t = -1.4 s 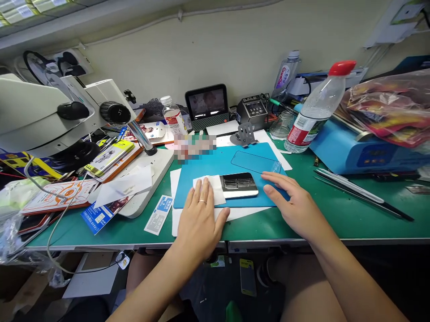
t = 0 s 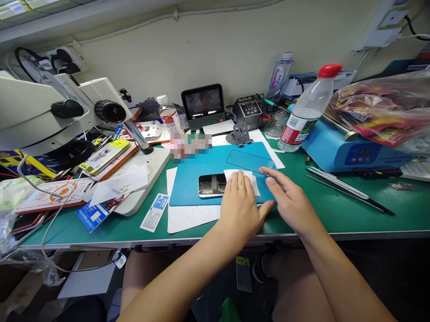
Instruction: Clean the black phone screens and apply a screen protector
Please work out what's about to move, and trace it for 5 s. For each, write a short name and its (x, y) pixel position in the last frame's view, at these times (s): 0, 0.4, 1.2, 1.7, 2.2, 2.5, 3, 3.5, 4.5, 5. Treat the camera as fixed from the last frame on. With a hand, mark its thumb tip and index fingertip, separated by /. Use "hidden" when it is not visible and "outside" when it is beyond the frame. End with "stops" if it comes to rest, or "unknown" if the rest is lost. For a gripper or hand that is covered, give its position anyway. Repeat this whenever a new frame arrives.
white cleaning wipe: (242, 182) (203, 189) (241, 189) (216, 191) (228, 183) (228, 183) (204, 188) (204, 183) (224, 181) (224, 179)
left hand: (275, 200)/(247, 174) (218, 207)/(205, 183) (265, 220)/(254, 190) (235, 221)/(227, 191) (247, 210)/(238, 183) (248, 209)/(238, 182) (220, 213)/(213, 187) (211, 203)/(210, 182) (231, 193)/(230, 183) (230, 193)/(234, 168)
right hand: (266, 176)/(259, 169) (265, 177)/(259, 168) (264, 179)/(259, 168) (266, 179)/(256, 172) (259, 185)/(250, 189) (259, 185)/(249, 189) (263, 182)/(254, 177) (257, 185)/(252, 175) stops

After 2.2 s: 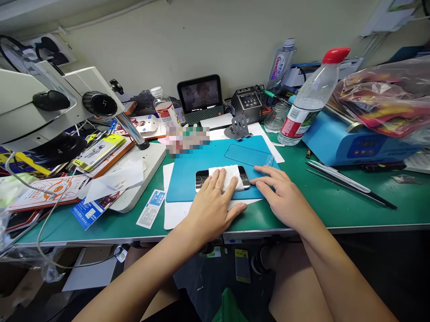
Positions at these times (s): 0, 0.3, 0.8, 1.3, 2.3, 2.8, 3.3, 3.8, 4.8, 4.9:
white cleaning wipe: (226, 178) (225, 178) (201, 184) (201, 179) (221, 176) (221, 174) (213, 177) (221, 180) (210, 182) (209, 182)
left hand: (245, 205)/(236, 178) (246, 205)/(235, 177) (217, 209)/(210, 182) (208, 199)/(207, 177) (229, 188)/(228, 178) (228, 188)/(232, 162) (219, 207)/(215, 176) (229, 210)/(223, 181) (202, 179)/(206, 170) (200, 177)/(204, 169)
right hand: (257, 180)/(248, 184) (257, 180)/(247, 184) (261, 176)/(252, 172) (255, 180)/(250, 169) (255, 180)/(250, 168) (255, 180)/(250, 168) (254, 179)/(250, 168) (249, 184)/(246, 173) (210, 181)/(209, 164) (213, 178)/(212, 163)

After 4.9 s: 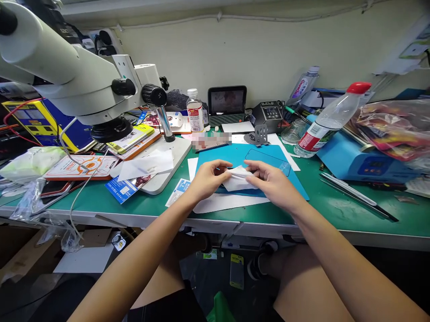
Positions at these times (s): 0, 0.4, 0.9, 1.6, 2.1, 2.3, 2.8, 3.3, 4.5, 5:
white cleaning wipe: (239, 179) (235, 164) (231, 177) (223, 177) (231, 177) (223, 177) (226, 183) (224, 180) (228, 179) (235, 180)
left hand: (232, 173)/(234, 167) (225, 168)/(238, 144) (239, 194)/(237, 174) (220, 188)/(222, 170) (227, 193)/(225, 158) (225, 192)/(223, 156) (228, 199)/(227, 157) (228, 198)/(228, 158) (229, 197)/(227, 161) (229, 196)/(225, 162)
right hand: (245, 175)/(240, 162) (245, 167)/(233, 154) (243, 184)/(236, 174) (220, 198)/(223, 170) (225, 203)/(228, 171) (218, 204)/(220, 172) (213, 211)/(219, 176) (210, 203)/(219, 176) (215, 200)/(224, 174) (225, 202)/(232, 175)

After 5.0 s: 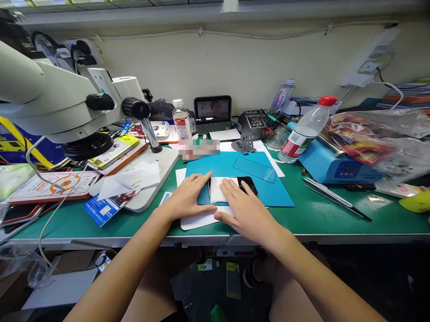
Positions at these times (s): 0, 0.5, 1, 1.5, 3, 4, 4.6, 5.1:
white cleaning wipe: (222, 190) (230, 192) (231, 187) (236, 189) (243, 185) (243, 191) (240, 188) (237, 184)
left hand: (217, 208)/(212, 172) (217, 204)/(215, 172) (217, 195)/(216, 170) (217, 195)/(216, 172) (217, 197)/(213, 173) (215, 195)/(215, 175) stops
right hand: (213, 214)/(219, 184) (219, 212)/(224, 185) (223, 207)/(228, 183) (227, 206)/(232, 183) (239, 204)/(240, 182) (237, 209)/(239, 185) (237, 207)/(236, 184) (235, 205)/(237, 181)

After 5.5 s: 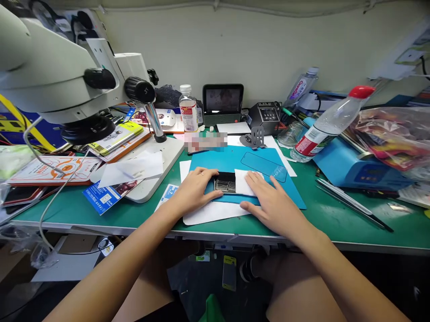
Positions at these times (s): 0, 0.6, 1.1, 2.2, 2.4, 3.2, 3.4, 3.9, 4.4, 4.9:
white cleaning wipe: (247, 182) (249, 188) (236, 178) (221, 174) (225, 182) (221, 191) (213, 183) (221, 189) (222, 191) (224, 179)
left hand: (222, 189)/(220, 172) (224, 192)/(223, 173) (231, 196)/(221, 168) (225, 186)/(229, 176) (235, 211)/(232, 183) (205, 170)/(218, 167) (199, 169)/(215, 164) (203, 168)/(214, 167) (206, 167)/(215, 165) (207, 168)/(216, 166)
right hand: (241, 205)/(244, 177) (242, 208)/(242, 181) (231, 201)/(235, 175) (212, 200)/(217, 175) (217, 204)/(215, 179) (208, 207)/(215, 182) (205, 200)/(213, 178) (208, 203)/(217, 181) (212, 205)/(218, 184) (218, 198)/(223, 178)

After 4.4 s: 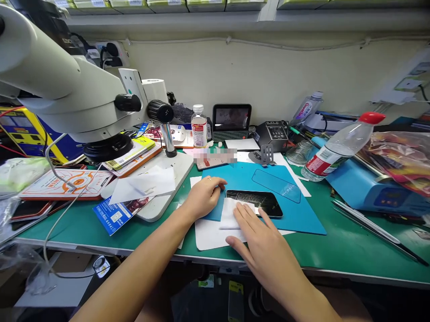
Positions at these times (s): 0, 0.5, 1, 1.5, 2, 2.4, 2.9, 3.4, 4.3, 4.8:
white cleaning wipe: (234, 214) (236, 201) (254, 200) (266, 212) (271, 214) (271, 216) (261, 208) (237, 202) (227, 205) (233, 216)
left hand: (217, 187)/(226, 185) (218, 188)/(226, 186) (237, 211)/(234, 188) (235, 214)/(233, 189) (237, 214)/(233, 191) (237, 215)/(233, 191) (239, 209)/(234, 190) (216, 176)/(222, 178) (213, 174)/(221, 183) (214, 174)/(222, 183)
right hand: (225, 230)/(230, 205) (232, 222)/(234, 199) (250, 230)/(253, 196) (260, 239)/(262, 204) (257, 238)/(265, 204) (258, 238)/(266, 205) (249, 235)/(255, 202) (224, 230)/(236, 197) (214, 233)/(226, 199) (217, 245)/(228, 206)

